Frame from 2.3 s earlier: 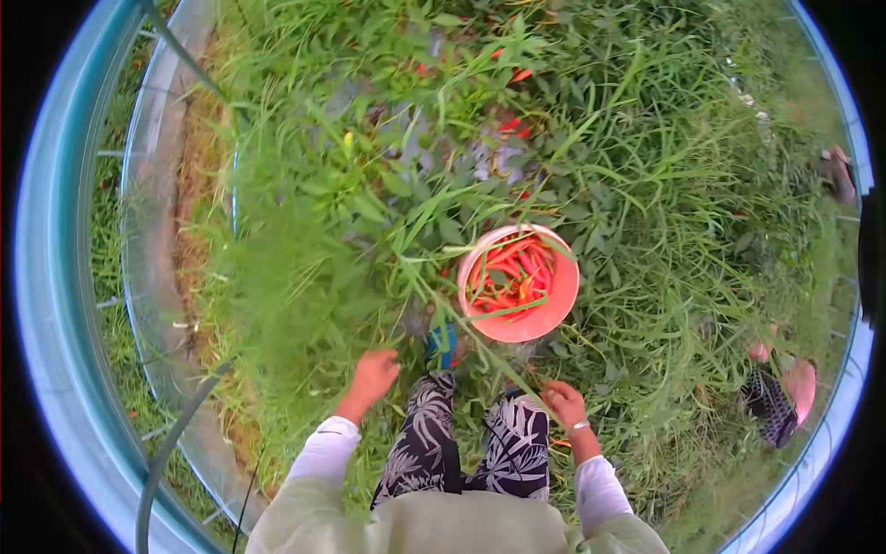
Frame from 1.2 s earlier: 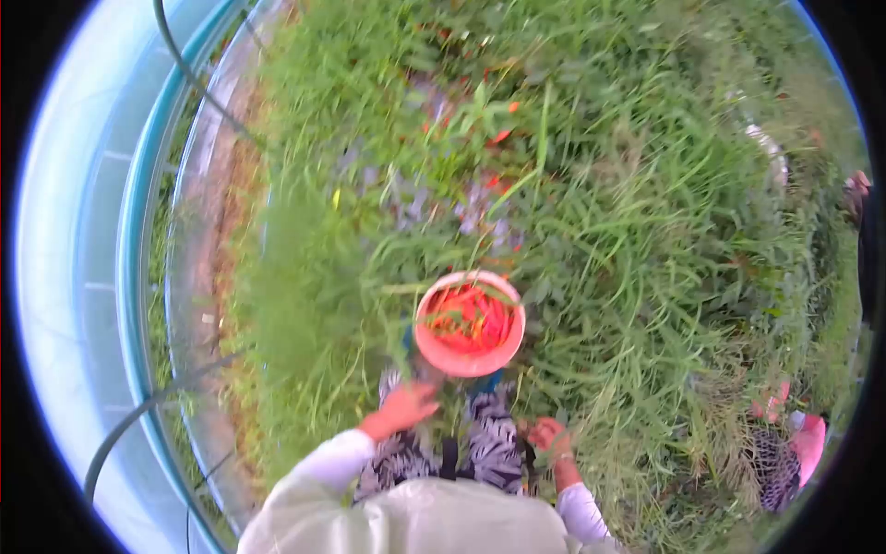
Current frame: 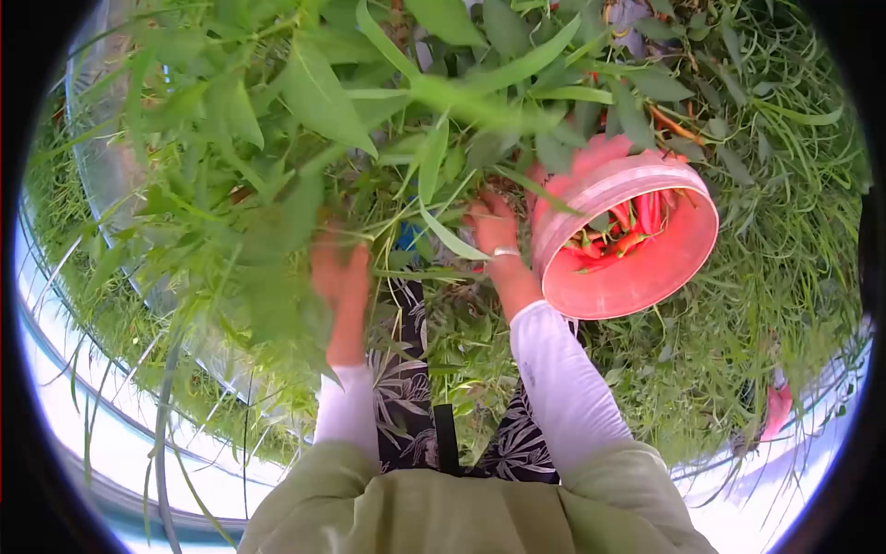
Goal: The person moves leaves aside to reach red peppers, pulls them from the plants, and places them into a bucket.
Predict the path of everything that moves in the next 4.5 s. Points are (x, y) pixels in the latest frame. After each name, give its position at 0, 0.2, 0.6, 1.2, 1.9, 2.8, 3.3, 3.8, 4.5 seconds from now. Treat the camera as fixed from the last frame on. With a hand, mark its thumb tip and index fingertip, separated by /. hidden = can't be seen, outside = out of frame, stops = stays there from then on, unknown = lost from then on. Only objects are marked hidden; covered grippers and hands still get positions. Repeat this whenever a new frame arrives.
pink plastic bucket: (623, 229) (623, 229) (623, 229) (627, 244) (587, 235) stops
red chili pepper: hidden hidden hidden hidden (384, 212) (367, 354) (450, 220) (366, 252) hidden
leafy pepper plant branch: (374, 111) (374, 111) (453, 133) (387, 146) (297, 233) (311, 300) (282, 313) (278, 321) (267, 334)
left hand: (358, 245)/(332, 231) (444, 253)/(436, 215) (509, 193)/(496, 171) (460, 190)/(452, 183) (341, 251)/(344, 228) (336, 244)/(361, 269) (313, 251)/(324, 240) (308, 269)/(314, 252) (299, 259)/(313, 241)
right hand: (473, 203)/(478, 190) (461, 191)/(468, 176) (470, 232)/(473, 208) (605, 324)/(604, 303) (518, 330)/(513, 312) (357, 378)/(365, 366) (408, 234)/(410, 219) (367, 253)/(359, 233) (385, 204)/(385, 199)

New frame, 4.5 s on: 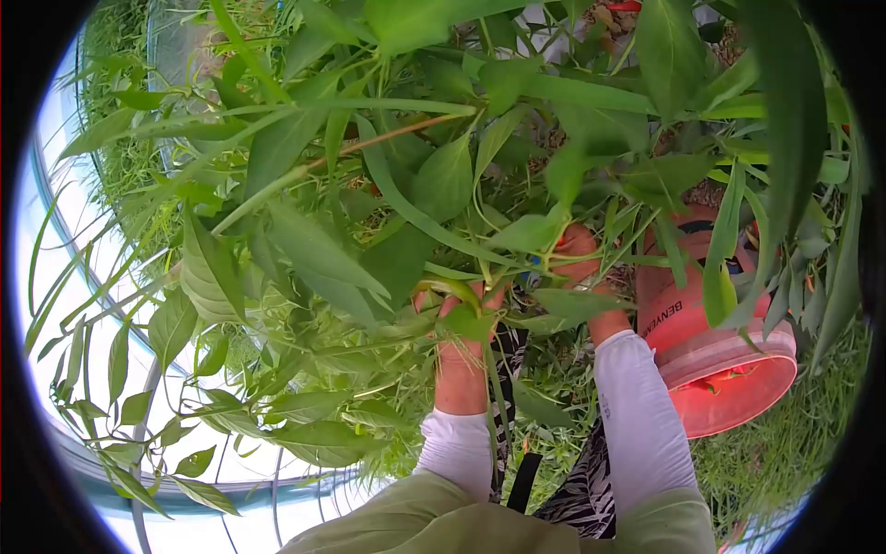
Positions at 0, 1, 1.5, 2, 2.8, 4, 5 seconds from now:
leafy pepper plant branch: (339, 346) (384, 350) (410, 360) (398, 337) (418, 334) (643, 382) (625, 383)
left hand: (433, 281)/(459, 261) (481, 273)/(495, 281) (507, 313)/(516, 311) (491, 274)/(504, 311) (485, 259)/(501, 259) (643, 334)/(659, 321) (633, 332)/(638, 318)
right hand: (545, 239)/(545, 232) (650, 454)/(659, 439) (829, 295)/(837, 257) (659, 29)/(657, 22) (861, 258)/(856, 244) (812, 292)/(824, 256) (804, 132)/(814, 103)

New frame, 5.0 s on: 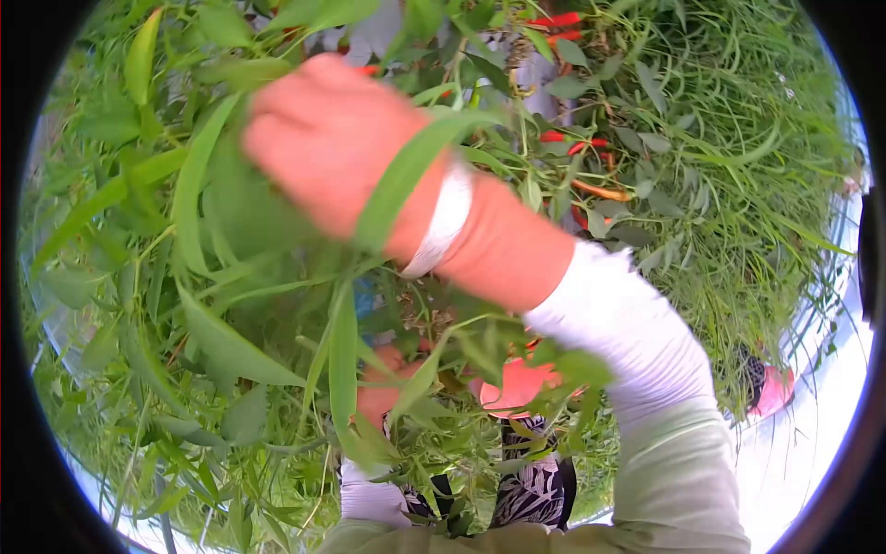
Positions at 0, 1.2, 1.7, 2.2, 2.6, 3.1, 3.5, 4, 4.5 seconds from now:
pink plastic bucket: (523, 377) (555, 324) (566, 327) (571, 326) (566, 327) (569, 301) stops
leafy pepper plant branch: (443, 402) (424, 422) hidden hidden hidden hidden hidden hidden hidden
left hand: (418, 362)/(419, 348) (334, 395)/(326, 370) (642, 429)/(648, 406) (656, 274)/(647, 271) (533, 250)/(505, 229) (535, 211)/(537, 179) (537, 194)/(540, 175) (557, 176)/(548, 168) (615, 197)/(615, 160)
right hand: (312, 172)/(292, 145) (628, 295)/(630, 281) (638, 298)/(637, 283) (636, 300)/(637, 283) (631, 298)/(634, 282) (666, 288)/(675, 259) (536, 205)/(539, 193) (551, 205)/(546, 206) (625, 166)/(629, 164)

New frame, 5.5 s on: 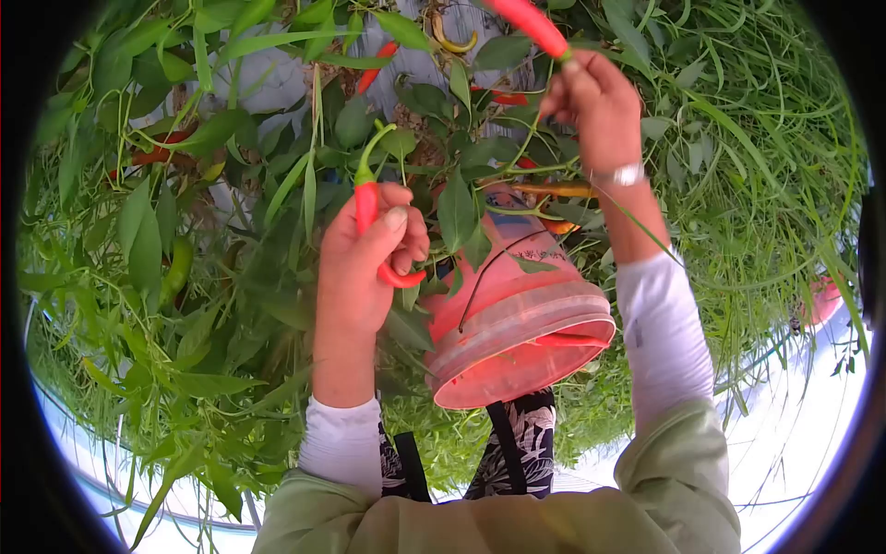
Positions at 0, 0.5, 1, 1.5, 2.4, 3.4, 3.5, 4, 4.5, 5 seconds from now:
bunch of red chili peppers: (371, 233) (365, 224) (358, 217) (377, 208) (413, 187) (383, 192) (385, 192) (405, 194) (398, 191) (405, 196)
curved red chili pepper: (561, 101) (561, 101) (561, 101) (561, 101) (561, 101) (561, 101) (561, 101) (561, 101) (566, 81) (674, 49)
left hand: (394, 215)/(407, 201) (391, 218)/(385, 192) (384, 206)/(380, 185) (397, 193)/(389, 181) (442, 211)/(433, 177) (409, 199)/(405, 172) (411, 202)/(407, 174) (460, 233)/(429, 166) (430, 216)/(419, 169) (431, 218)/(426, 177)
right hand: (561, 72)/(552, 68) (549, 122)/(551, 115) (544, 165)/(546, 154) (560, 120)/(569, 122) (466, 263)/(471, 238) (561, 86)/(558, 89) (562, 87)/(560, 87) (525, 111)/(497, 63) (613, 108)/(615, 99) (656, 100)/(647, 97)

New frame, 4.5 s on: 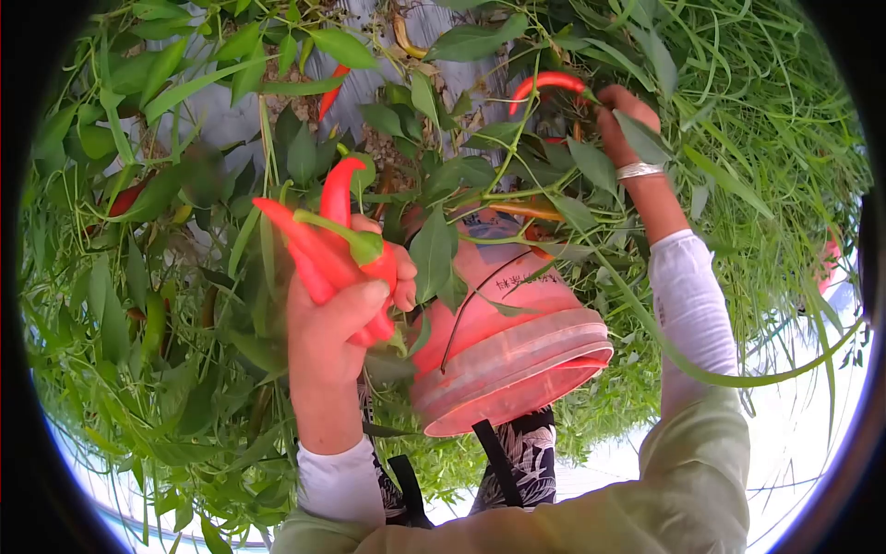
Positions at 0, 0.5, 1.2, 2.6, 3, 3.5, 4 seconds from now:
bunch of red chili peppers: (339, 256) (349, 259) (459, 272) (481, 263) (498, 276) (533, 303) (575, 302)
curved red chili pepper: (545, 82) (667, 37) (503, 226) (516, 229) (536, 250) (579, 281) (614, 284)
pepper plant branch with dark leaves: (588, 152) (588, 152) (609, 162) (586, 185) (595, 215) (638, 235) (647, 230)
left hand: (375, 287)/(366, 221) (379, 287)/(376, 227) (480, 321)/(470, 255) (516, 301)/(481, 234) (518, 329)/(509, 267) (550, 369)/(546, 329) (586, 361)/(587, 307)
right hand: (600, 109)/(603, 98) (650, 97)/(639, 94) (606, 178)/(612, 174) (580, 166)/(578, 153) (604, 237)/(609, 224) (615, 315)/(616, 305) (622, 316)/(625, 303)

